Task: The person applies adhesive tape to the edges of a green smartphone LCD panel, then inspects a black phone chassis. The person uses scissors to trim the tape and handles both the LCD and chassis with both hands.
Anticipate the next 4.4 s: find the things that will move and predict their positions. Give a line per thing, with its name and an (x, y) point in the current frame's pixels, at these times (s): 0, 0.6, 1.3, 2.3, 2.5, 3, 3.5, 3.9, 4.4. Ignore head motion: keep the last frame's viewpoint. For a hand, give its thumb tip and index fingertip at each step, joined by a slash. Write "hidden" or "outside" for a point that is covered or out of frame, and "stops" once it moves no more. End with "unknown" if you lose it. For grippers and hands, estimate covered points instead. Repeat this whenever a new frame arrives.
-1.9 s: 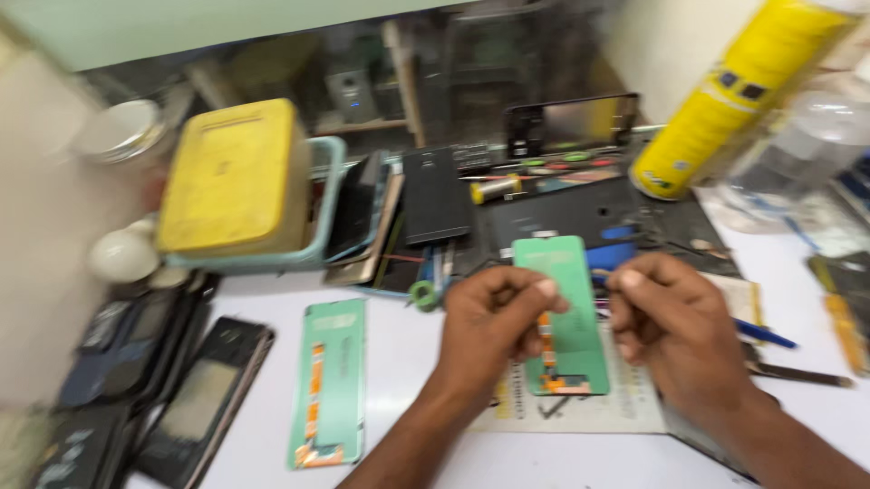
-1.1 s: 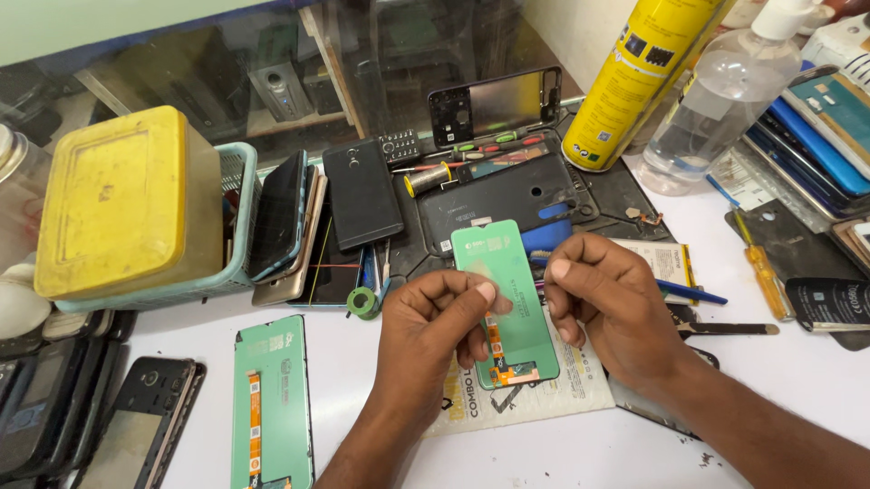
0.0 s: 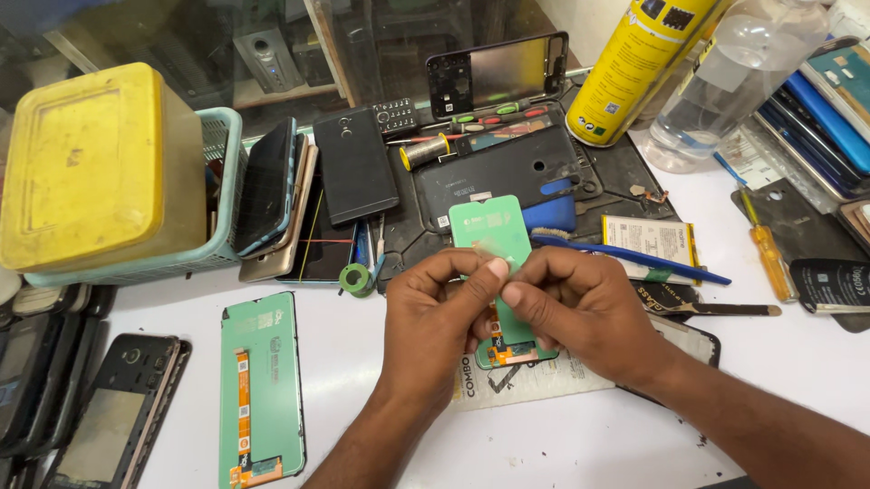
strip of clear adhesive tape: (495, 261) (489, 254) (498, 264) (500, 263) (497, 261) (451, 236) (464, 243) (453, 241) (431, 229)
left hand: (496, 269)/(501, 278) (479, 261)/(491, 260) (488, 264)/(499, 261) (495, 268)/(503, 271) (493, 268)/(501, 271) (441, 242)/(457, 253) (457, 250)/(467, 258) (449, 249)/(459, 259) (427, 244)/(440, 248)
right hand: (516, 297)/(518, 304) (523, 292)/(525, 310) (529, 296)/(530, 317) (528, 286)/(521, 306) (528, 289)/(516, 311) (559, 260)/(550, 313) (570, 244)/(551, 294) (574, 258)/(560, 303) outside/(242, 479)

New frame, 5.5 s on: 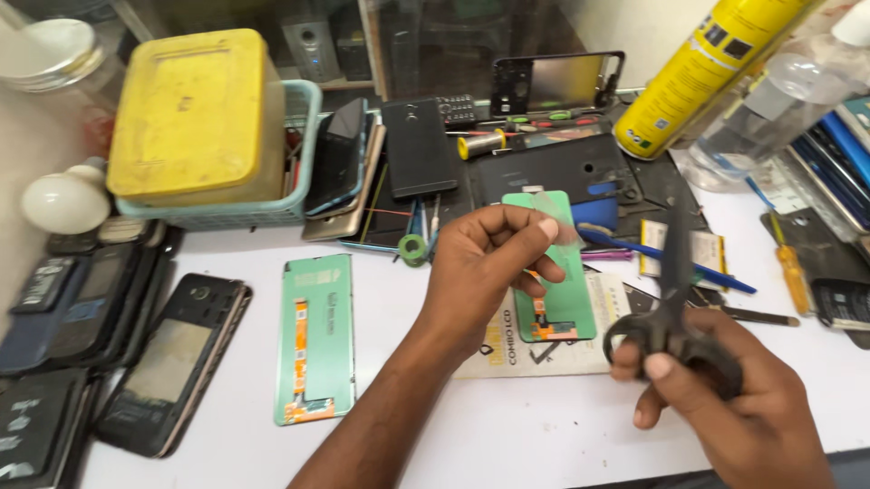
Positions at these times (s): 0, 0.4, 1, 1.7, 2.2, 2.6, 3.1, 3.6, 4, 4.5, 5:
strip of clear adhesive tape: (557, 224) (587, 248) (578, 241) (585, 263) (587, 261) (592, 269) (588, 268) (591, 268) (587, 267) (589, 265) (589, 279)
black-handled scissors: (673, 306) (601, 316) (649, 360) (616, 340) (618, 344) (620, 351) (616, 360) (615, 355) stops
left hand: (544, 227)/(557, 236) (580, 252)/(584, 262) (565, 241)/(573, 253) (577, 258)/(579, 270) (577, 259)/(584, 272) (579, 264)/(584, 271) (582, 269)/(585, 251) (584, 272)/(588, 248) (584, 270)/(581, 247) (581, 268)/(575, 235) (591, 283)/(577, 237)
right hand: (659, 358)/(643, 319) (648, 357)/(600, 341) (672, 428)/(625, 391) (633, 404)/(612, 369) (629, 406)/(617, 376) (628, 413)/(626, 390) (618, 418)/(618, 393) (620, 417)/(618, 390) (637, 418)/(626, 387) stops

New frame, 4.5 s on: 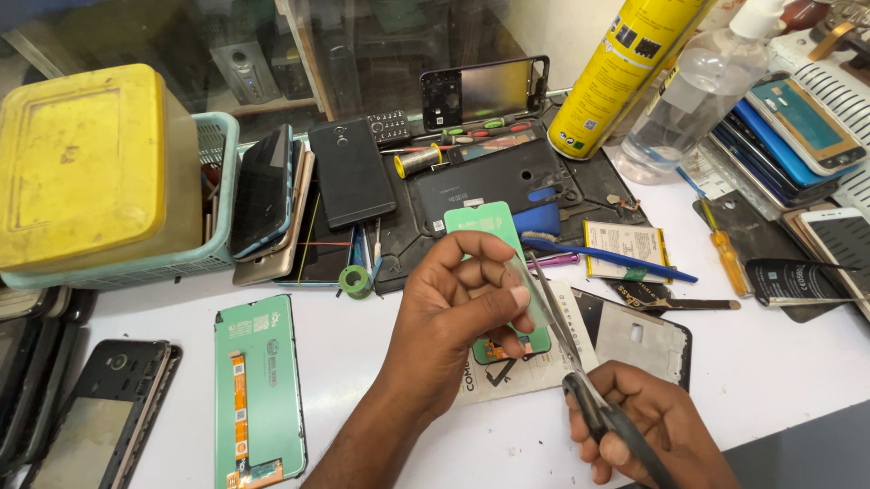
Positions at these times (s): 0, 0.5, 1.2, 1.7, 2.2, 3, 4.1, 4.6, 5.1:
strip of clear adhesive tape: (525, 288) (528, 301) (531, 302) (533, 301) (533, 302) (527, 291) (541, 321) (557, 298) (629, 289)
black-handled scissors: (576, 369) (573, 366) (575, 370) (596, 362) (689, 252) (684, 247) stops
left hand: (517, 293)/(508, 257) (528, 307)/(511, 258) (532, 310)/(515, 260) (533, 310)/(515, 259) (531, 309)/(530, 287) (523, 295)/(524, 258) (543, 331)/(539, 264) (536, 299)/(525, 250) (513, 290)/(516, 230)
right hand: (604, 440)/(585, 405) (602, 437)/(583, 404) (588, 432)/(584, 403) (608, 418)/(599, 391) (713, 303)/(759, 256) (722, 303)/(748, 256) (564, 343)/(576, 341) (557, 312)/(548, 299) (647, 286)/(624, 281)

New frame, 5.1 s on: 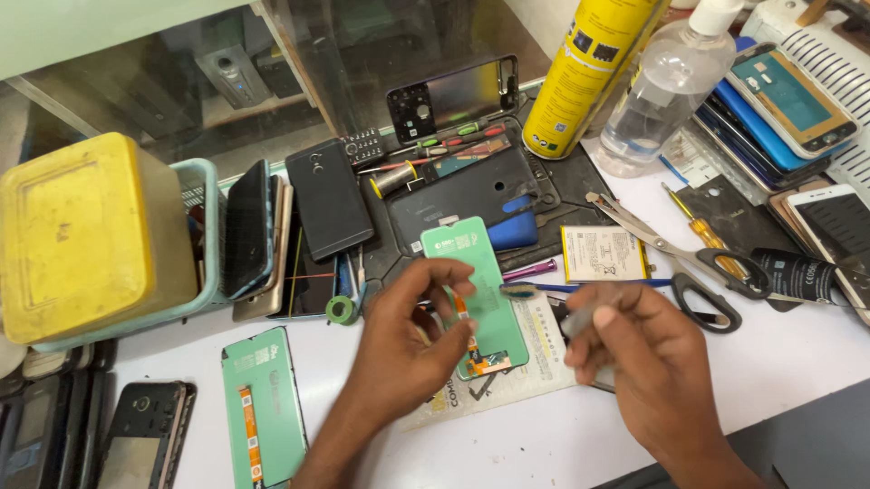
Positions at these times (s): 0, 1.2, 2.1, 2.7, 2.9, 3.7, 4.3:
green LCD panel with orange flex cable: (474, 297) (454, 339) (476, 375) (484, 380) (486, 384) (493, 387) (498, 390)
strip of clear adhesive tape: (587, 315) (596, 384) (591, 389) (594, 395) (599, 397) (594, 396) (595, 386)
left hand: (472, 330)/(470, 273) (454, 371)/(466, 281) (470, 423)/(459, 327) (470, 425)/(459, 332) (472, 430)/(460, 333) (473, 432)/(462, 341) (477, 437)/(466, 342)
right hand: (603, 313)/(583, 306) (612, 381)/(596, 395) (607, 392)/(608, 400) (611, 402)/(612, 404) (616, 405)/(617, 407) (613, 401)/(617, 403) (604, 399)/(624, 406)

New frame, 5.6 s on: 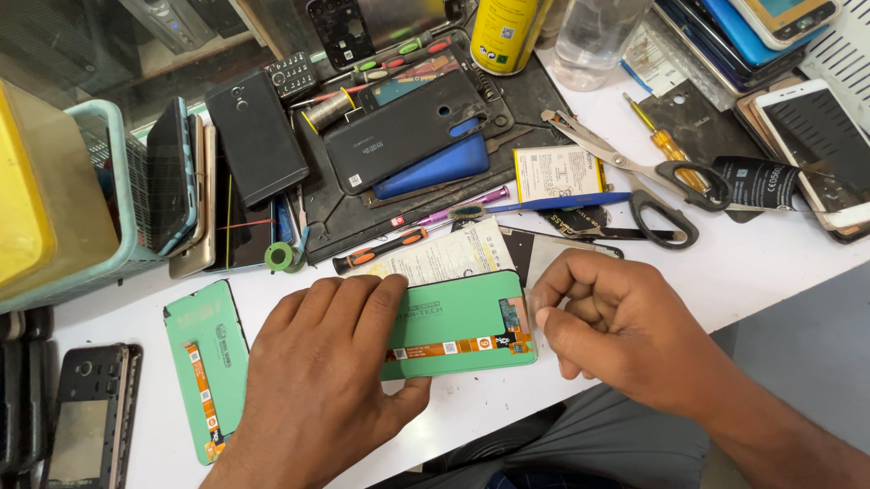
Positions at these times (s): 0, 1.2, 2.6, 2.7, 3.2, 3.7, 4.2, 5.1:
green LCD panel with orange flex cable: (438, 325) (449, 284) (451, 276) (451, 276) (445, 267) (455, 267) (461, 268) (459, 276)
strip of clear adhesive tape: (534, 315) (570, 271) (572, 267) (570, 264) (535, 265) (538, 272) (540, 271) (536, 278)
left hand: (416, 376)/(392, 284) (441, 335)/(430, 234) (549, 318)/(521, 293) (523, 319)/(487, 233) (491, 308)/(466, 209) (500, 309)/(476, 216) (504, 313)/(483, 225) (504, 323)/(516, 246)
right hand: (547, 325)/(539, 319) (579, 273)/(572, 276) (578, 263)/(572, 265) (579, 255)/(573, 257) (538, 257)/(537, 258) (546, 261)/(544, 272) (545, 265)/(550, 280) (542, 271)/(545, 287)

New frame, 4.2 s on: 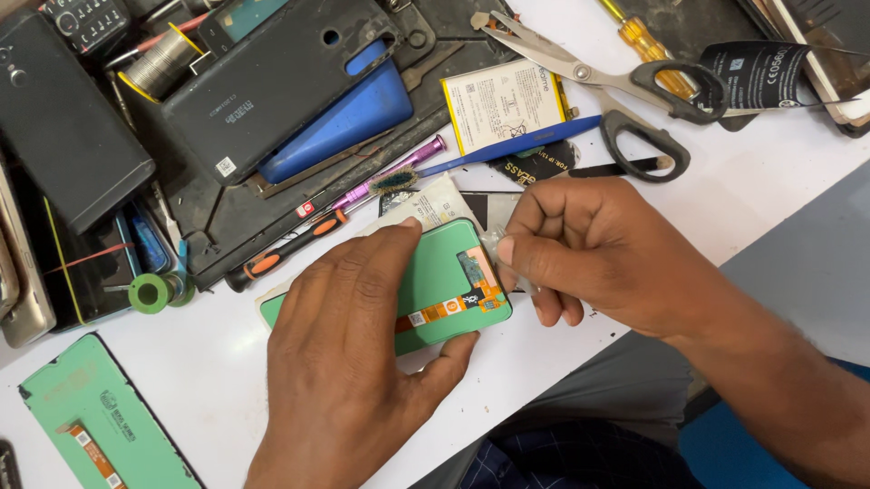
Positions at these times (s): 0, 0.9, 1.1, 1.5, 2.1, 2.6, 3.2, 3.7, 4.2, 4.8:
green LCD panel with orange flex cable: (389, 293) (388, 306) (386, 311) (396, 327) (402, 332) (402, 328) (400, 330) (398, 328) (394, 329) (389, 329)
strip of clear adhesive tape: (503, 259) (498, 272) (501, 276) (507, 292) (521, 296) (514, 286) stops
left hand: (463, 331)/(408, 225) (465, 345)/(463, 247) (468, 351)/(483, 261) (475, 365)/(488, 273) (480, 367)/(491, 279) (482, 364)/(491, 279) (477, 360)/(490, 279) (476, 356)/(489, 275) (475, 359)/(487, 279) (471, 353)/(485, 278)
right hand: (508, 251)/(518, 269) (505, 262)/(513, 281) (506, 269)/(512, 285) (508, 283)/(508, 301) (539, 287)/(515, 304) (530, 320)/(531, 322) (529, 323)/(537, 324) (526, 326)/(534, 327) (526, 327)/(532, 325) (527, 325)/(529, 321)

